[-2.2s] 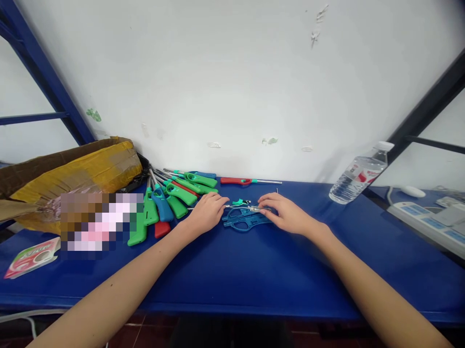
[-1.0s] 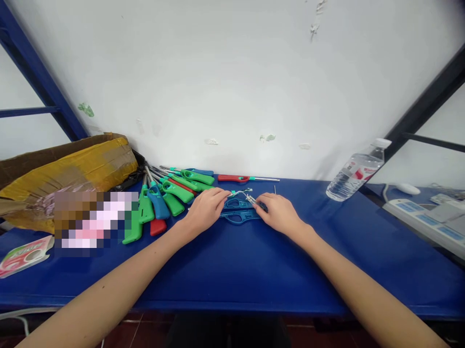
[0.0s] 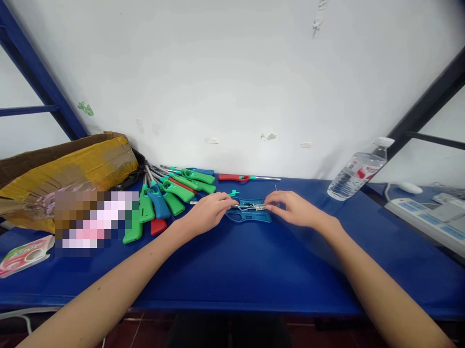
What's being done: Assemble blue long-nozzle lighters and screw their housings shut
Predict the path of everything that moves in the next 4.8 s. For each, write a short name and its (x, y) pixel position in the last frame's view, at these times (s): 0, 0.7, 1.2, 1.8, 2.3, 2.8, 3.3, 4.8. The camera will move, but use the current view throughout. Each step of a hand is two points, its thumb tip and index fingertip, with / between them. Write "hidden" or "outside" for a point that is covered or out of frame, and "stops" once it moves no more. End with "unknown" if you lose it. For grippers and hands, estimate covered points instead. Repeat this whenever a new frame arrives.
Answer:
left hand: (229, 207)/(239, 206) (228, 209)/(235, 208) (218, 214)/(225, 208) (216, 211)/(226, 210) (225, 212)/(228, 209) (229, 214)/(233, 209) (229, 211)/(233, 211) (229, 210)/(233, 210)
right hand: (268, 207)/(264, 209) (267, 220)/(263, 216) (267, 220)/(264, 217) (266, 217)/(262, 217) (262, 216)/(259, 214) (251, 210)/(250, 209) (253, 209)/(250, 211) (254, 215)/(251, 215)

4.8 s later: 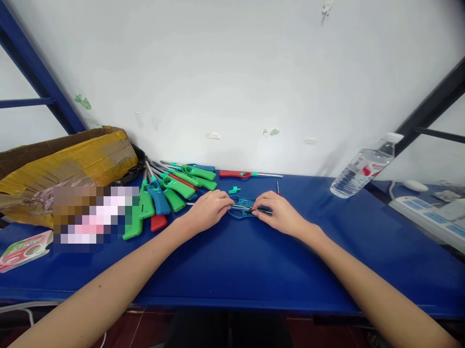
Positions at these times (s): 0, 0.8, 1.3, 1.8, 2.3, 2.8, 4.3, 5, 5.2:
left hand: (230, 206)/(234, 207) (239, 213)/(242, 210) (231, 207)/(234, 204) (234, 210)/(239, 208) (234, 209)/(238, 210) (234, 209)/(238, 211) (235, 210)/(238, 211) (243, 223)/(249, 212) (242, 222)/(250, 210)
right hand: (255, 212)/(252, 212) (263, 217)/(259, 211) (266, 211)/(263, 210) (266, 204)/(261, 206) (262, 204)/(259, 209) (260, 209)/(258, 209) (261, 210)/(255, 207) (259, 212)/(257, 212) (260, 213)/(258, 213)

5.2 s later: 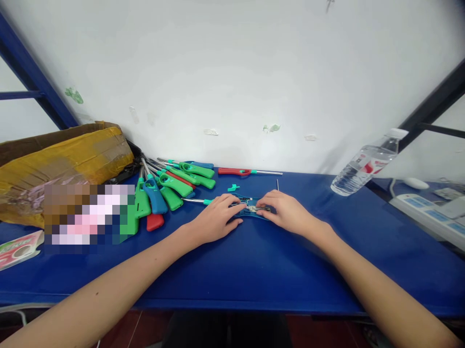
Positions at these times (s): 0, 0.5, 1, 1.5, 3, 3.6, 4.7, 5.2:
left hand: (241, 220)/(249, 209) (239, 219)/(248, 212) (239, 219)/(248, 213) (239, 218)/(247, 209) (238, 217)/(240, 210) (237, 220)/(239, 210) (230, 217)/(230, 213) (230, 217)/(230, 214)
right hand: (259, 211)/(257, 211) (257, 213)/(255, 213) (258, 213)/(253, 211) (257, 213)/(249, 211) (261, 210)/(250, 207) (266, 200)/(258, 201) (248, 207)/(242, 198) (248, 206)/(242, 203)

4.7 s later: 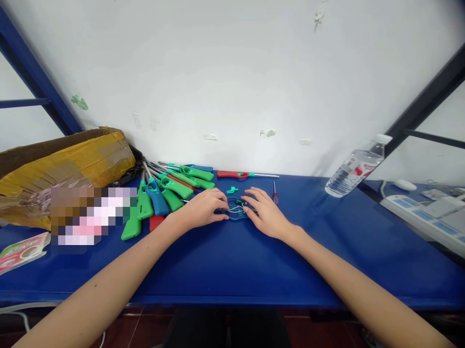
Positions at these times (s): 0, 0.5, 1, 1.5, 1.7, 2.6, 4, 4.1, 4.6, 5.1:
small teal plastic switch: (232, 190) (232, 190) (232, 190) (232, 190) (232, 190) (232, 190) (222, 193) stops
left hand: (229, 218)/(229, 214) (229, 218)/(229, 215) (229, 218)/(228, 216) (229, 217)/(229, 215) (229, 217)/(229, 213) (234, 206)/(232, 195) (226, 199)/(225, 198) (226, 197)/(224, 196) (214, 207)/(218, 209) (219, 203)/(224, 205)
right hand: (246, 208)/(241, 199) (246, 208)/(241, 205) (247, 214)/(241, 214) (246, 216)/(240, 217) (246, 216)/(240, 216) (248, 215)/(242, 215) (248, 216)/(242, 215) (248, 216)/(242, 216) (248, 216)/(242, 215) (252, 212)/(247, 212)

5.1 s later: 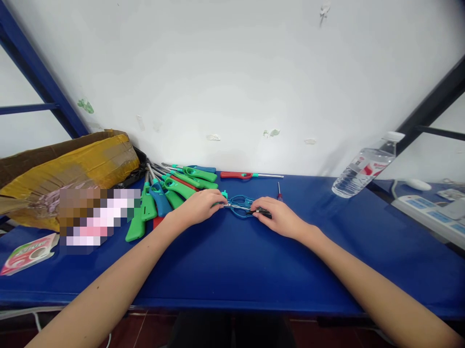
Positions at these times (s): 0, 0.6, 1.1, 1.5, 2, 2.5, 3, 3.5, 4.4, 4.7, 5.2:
lighter mechanism with metal nozzle: (234, 206) (234, 207) (234, 206) (242, 208) stops
left hand: (223, 204)/(228, 206) (223, 205)/(228, 208) (227, 209)/(229, 206) (241, 228)/(243, 212) (242, 221)/(243, 211) (241, 220)/(242, 210) (242, 218)/(242, 211) (239, 209)/(241, 211) (244, 220)/(243, 213) stops

